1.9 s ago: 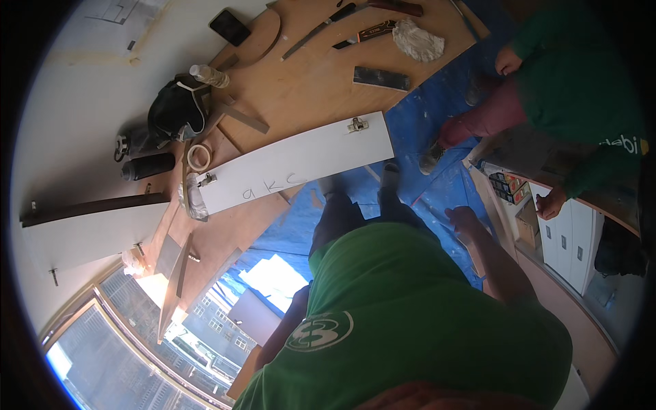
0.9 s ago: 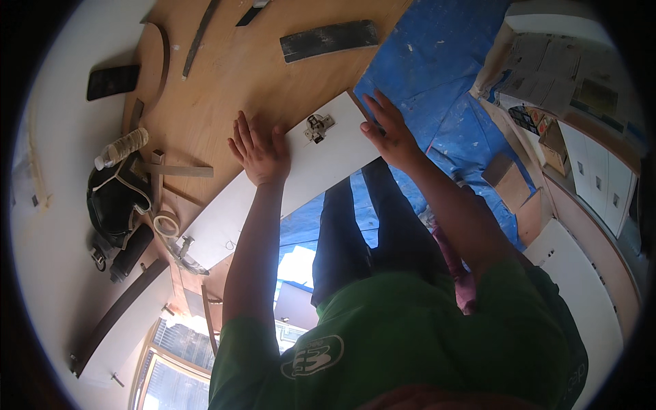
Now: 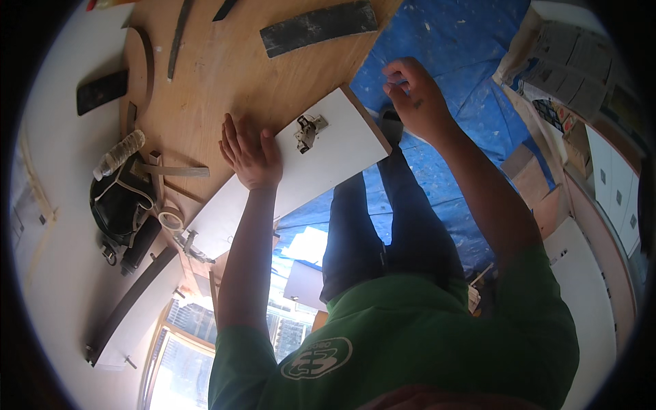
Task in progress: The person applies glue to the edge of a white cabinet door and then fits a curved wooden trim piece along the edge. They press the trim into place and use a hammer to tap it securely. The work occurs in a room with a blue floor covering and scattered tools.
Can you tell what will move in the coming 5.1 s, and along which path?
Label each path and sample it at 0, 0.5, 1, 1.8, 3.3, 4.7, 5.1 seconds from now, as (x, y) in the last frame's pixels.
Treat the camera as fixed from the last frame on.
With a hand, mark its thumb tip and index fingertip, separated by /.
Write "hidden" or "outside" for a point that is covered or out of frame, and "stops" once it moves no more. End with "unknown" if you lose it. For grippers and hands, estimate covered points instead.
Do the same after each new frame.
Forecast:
dark wooden sanding block: (319, 27) (319, 27) (319, 27) (319, 27) (394, 175) (395, 161) (401, 174)
right hand: (383, 87)/(382, 78) (395, 182)/(397, 156) (394, 150)/(388, 157) (354, 52)/(362, 29) (399, 167)/(405, 143) (387, 166)/(401, 142) (396, 164)/(406, 141)

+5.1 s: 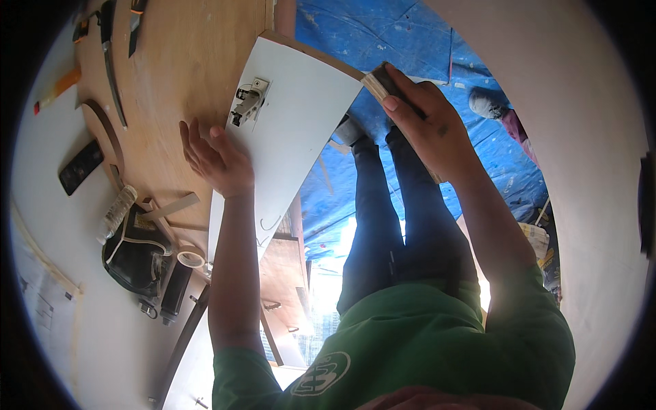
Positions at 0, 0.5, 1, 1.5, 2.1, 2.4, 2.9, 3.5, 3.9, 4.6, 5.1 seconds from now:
dark wooden sanding block: (398, 105) (394, 95) (411, 94) (396, 50) (155, 151) (153, 161) stops
amber glue bottle with red cap: (58, 88) (58, 88) (58, 88) hidden hidden hidden hidden (64, 96) (85, 58) outside (357, 23)
right hand: (383, 93)/(388, 65) (372, 69)/(378, 48) (384, 59)/(391, 46) (349, 39)/outside (169, 154)/(146, 151) (167, 164)/(144, 162) (91, 119)/(96, 101) (54, 82)/(58, 70) (61, 63)/(65, 59) outside (369, 41)/(340, 28)

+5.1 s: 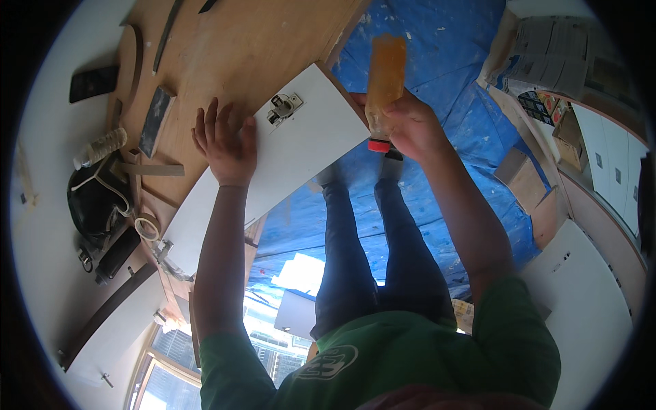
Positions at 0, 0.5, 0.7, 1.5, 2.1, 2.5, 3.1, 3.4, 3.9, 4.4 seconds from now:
amber glue bottle with red cap: (385, 87) (417, 102) (440, 103) (454, 111) (410, 67) (401, 58) (393, 55) (396, 58) (388, 49) (387, 51)
left hand: (251, 120)/(230, 105) (265, 129)/(239, 109) stops
right hand: (388, 104)/(369, 84) (425, 111)/(401, 94) (436, 117)/(424, 94) (426, 127)/(439, 90) (410, 62)/(398, 56) (399, 52)/(389, 47) (379, 57)/(378, 49) (374, 65)/(377, 52) (366, 61)/(370, 45) (367, 64)/(369, 48)

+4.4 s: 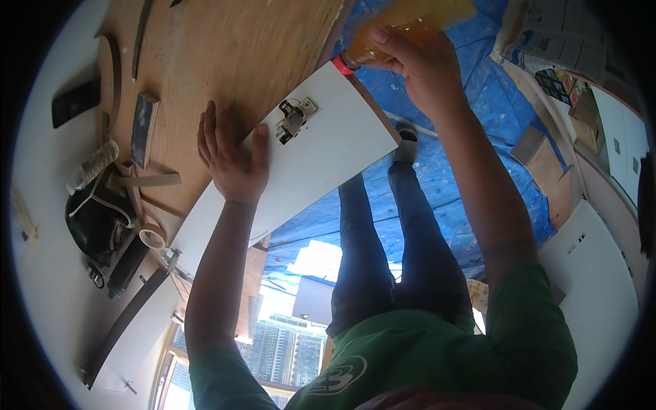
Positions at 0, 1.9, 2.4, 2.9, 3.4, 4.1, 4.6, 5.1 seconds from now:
amber glue bottle with red cap: (406, 26) (402, 21) (403, 23) (399, 22) (405, 22) (403, 24) (412, 33) (418, 47)
right hand: (382, 41)/(382, 22) (383, 26)/(384, 17) (389, 30)/(385, 13) (378, 20)/(377, 20) (388, 30)/(384, 14) (386, 28)/(383, 24) (396, 36)/(396, 26) (415, 42)/(399, 37)

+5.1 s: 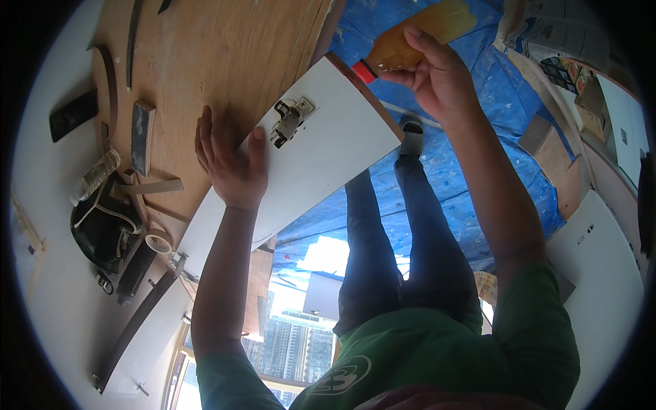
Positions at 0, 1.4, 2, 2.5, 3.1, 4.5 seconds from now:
amber glue bottle with red cap: (417, 38) (437, 52) (418, 35) (434, 51) (437, 56) (440, 70)
right hand: (414, 33)/(396, 28) (408, 66)/(405, 43) (389, 50)/(388, 29) (404, 71)/(400, 47) (406, 69)/(401, 46) (443, 69)/(420, 58)

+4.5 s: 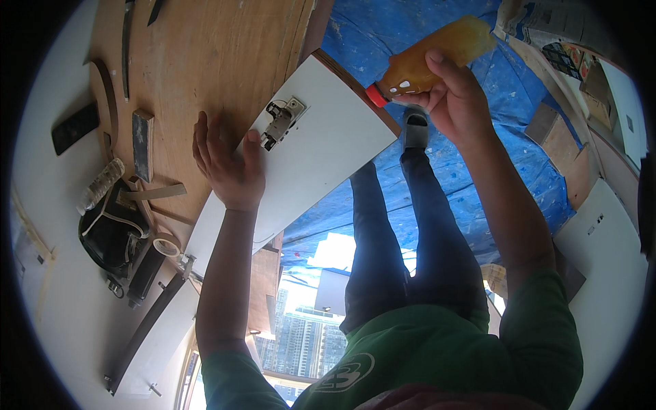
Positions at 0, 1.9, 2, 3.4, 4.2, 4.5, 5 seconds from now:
amber glue bottle with red cap: (434, 59) (415, 42) (422, 50) (351, 20) (354, 22) (443, 65) (454, 79)
right hand: (436, 58)/(413, 48) (386, 61)/(383, 33) (392, 65)/(389, 38) (356, 6)/outside (352, 7)/(352, 3) (424, 81)/(416, 61) (462, 77)/(434, 65)

